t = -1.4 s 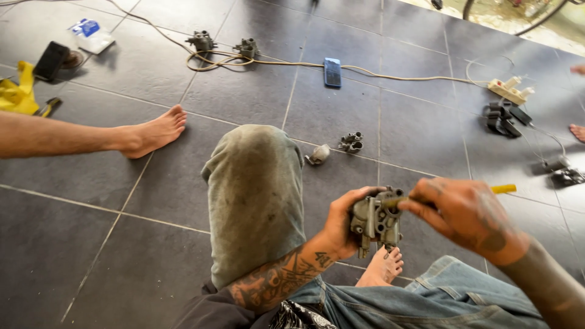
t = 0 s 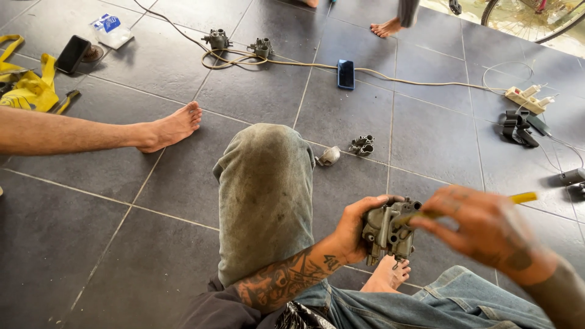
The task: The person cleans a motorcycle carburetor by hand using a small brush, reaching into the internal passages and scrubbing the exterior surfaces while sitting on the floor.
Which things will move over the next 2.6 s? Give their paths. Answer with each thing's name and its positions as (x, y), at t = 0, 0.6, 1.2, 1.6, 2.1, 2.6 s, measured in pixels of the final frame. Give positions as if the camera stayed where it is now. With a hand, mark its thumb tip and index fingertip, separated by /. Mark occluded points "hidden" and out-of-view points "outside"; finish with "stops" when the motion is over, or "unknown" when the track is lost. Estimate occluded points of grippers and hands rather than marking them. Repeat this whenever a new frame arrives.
small yellow-handled brush: (464, 208) (475, 201) (461, 206) (448, 199) (441, 225) (445, 209)
right hand: (413, 226)/(424, 214) (421, 214)/(433, 206) (410, 222)/(419, 214) (424, 205)/(434, 199) (397, 249)/(404, 237) (419, 219)/(427, 209)

